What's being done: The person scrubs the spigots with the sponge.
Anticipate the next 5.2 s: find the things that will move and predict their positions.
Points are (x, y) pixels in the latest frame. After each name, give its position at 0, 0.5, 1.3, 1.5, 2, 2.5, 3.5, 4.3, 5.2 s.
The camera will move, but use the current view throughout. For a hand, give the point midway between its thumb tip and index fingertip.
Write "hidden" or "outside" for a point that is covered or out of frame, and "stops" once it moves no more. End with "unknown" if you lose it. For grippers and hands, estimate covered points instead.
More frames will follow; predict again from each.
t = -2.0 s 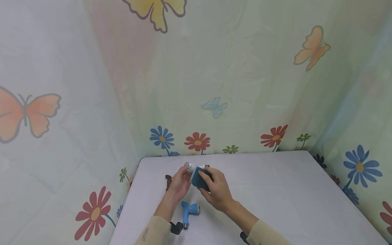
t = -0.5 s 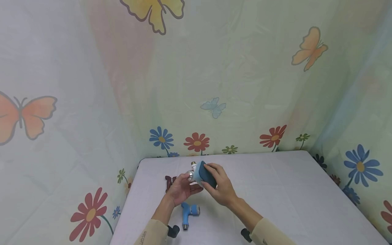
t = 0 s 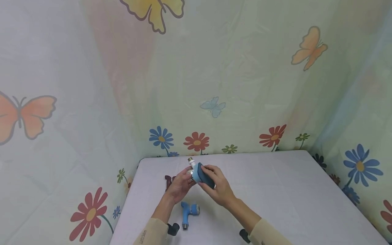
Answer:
blue sponge: (203, 175) (207, 176) (201, 176) (201, 177) (201, 175) (211, 166) (205, 174) (210, 176) (201, 172)
white spigot: (192, 167) (193, 172) (190, 171) (190, 172) (190, 175) (195, 177) (193, 174) (189, 170) (192, 177)
left hand: (202, 170) (198, 168) (199, 169) (201, 172) (202, 175) (202, 174) (201, 172) (193, 167) (202, 172)
right hand: (208, 176) (213, 177) (207, 179) (207, 179) (208, 177) (217, 169) (210, 175) (217, 176) (208, 175)

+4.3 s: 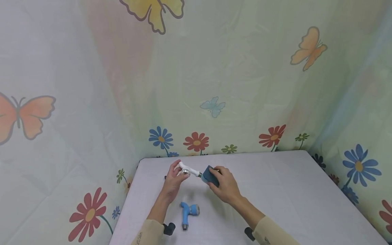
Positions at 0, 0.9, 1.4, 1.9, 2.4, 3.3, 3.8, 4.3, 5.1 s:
blue sponge: (210, 176) (201, 172) (210, 167) (196, 178) (200, 172) (199, 175) (207, 175) (208, 175) (207, 170)
white spigot: (189, 170) (191, 177) (194, 177) (188, 166) (191, 166) (185, 167) (191, 174) (198, 179) (191, 168)
left hand: (193, 168) (202, 172) (203, 177) (197, 168) (202, 170) (198, 169) (204, 174) (207, 179) (200, 168)
right hand: (217, 176) (208, 175) (216, 170) (203, 181) (206, 175) (205, 178) (213, 172) (215, 173) (216, 165)

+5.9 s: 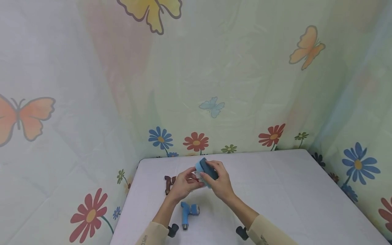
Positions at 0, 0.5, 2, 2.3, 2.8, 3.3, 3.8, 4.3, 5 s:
blue sponge: (206, 170) (208, 171) (211, 173) stops
white spigot: (197, 175) (198, 173) (204, 203) (203, 210) stops
brown spigot: (169, 182) (169, 182) (169, 182) (169, 182) (169, 182) (169, 182) (169, 182) (171, 181) (180, 181)
left hand: (210, 176) (209, 175) (219, 193) (219, 201) (218, 196) (217, 195) (196, 180) (184, 180) (187, 172)
right hand: (211, 168) (213, 167) (218, 170) stops

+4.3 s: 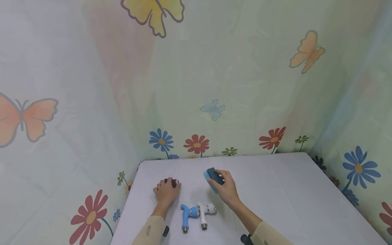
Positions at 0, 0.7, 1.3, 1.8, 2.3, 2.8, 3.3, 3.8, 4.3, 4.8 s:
blue sponge: (213, 178) (212, 178) (208, 175) (204, 174) (207, 173) (210, 170) (210, 169) (204, 175) (207, 170) (208, 171)
brown spigot: (171, 182) (180, 182) (198, 182) (201, 188) (200, 183) (201, 183) (199, 179) (200, 184) (202, 185) (200, 180)
left hand: (185, 182) (187, 174) (204, 171) (204, 171) (203, 173) (204, 173) (202, 171) (204, 174) (206, 177) (204, 173)
right hand: (220, 175) (218, 174) (214, 174) (210, 176) (212, 173) (216, 170) (216, 169) (211, 176) (214, 172) (214, 170)

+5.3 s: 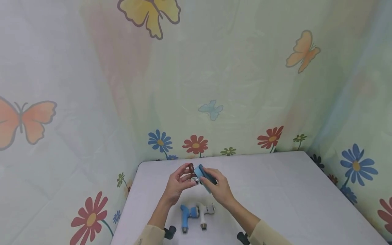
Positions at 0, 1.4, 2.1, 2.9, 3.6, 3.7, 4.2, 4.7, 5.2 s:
brown spigot: (194, 175) (184, 171) (187, 173) (188, 175) (194, 182) (194, 182) (189, 174) (189, 176) (191, 183)
left hand: (201, 173) (191, 167) (194, 168) (201, 172) (203, 179) (203, 181) (199, 173) (199, 175) (200, 178)
right hand: (210, 173) (205, 180) (211, 179) (205, 181) (212, 178) (213, 177) (209, 179) (206, 182) (209, 179)

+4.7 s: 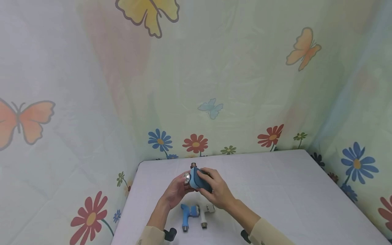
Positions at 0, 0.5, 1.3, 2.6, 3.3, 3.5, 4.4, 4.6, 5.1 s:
blue sponge: (200, 179) (202, 175) (206, 171) (205, 176) (202, 175) (201, 175) (207, 170) (208, 171) (201, 175)
right hand: (206, 181) (209, 178) (212, 173) (212, 176) (208, 175) (207, 176) (215, 171) (215, 171) (208, 175)

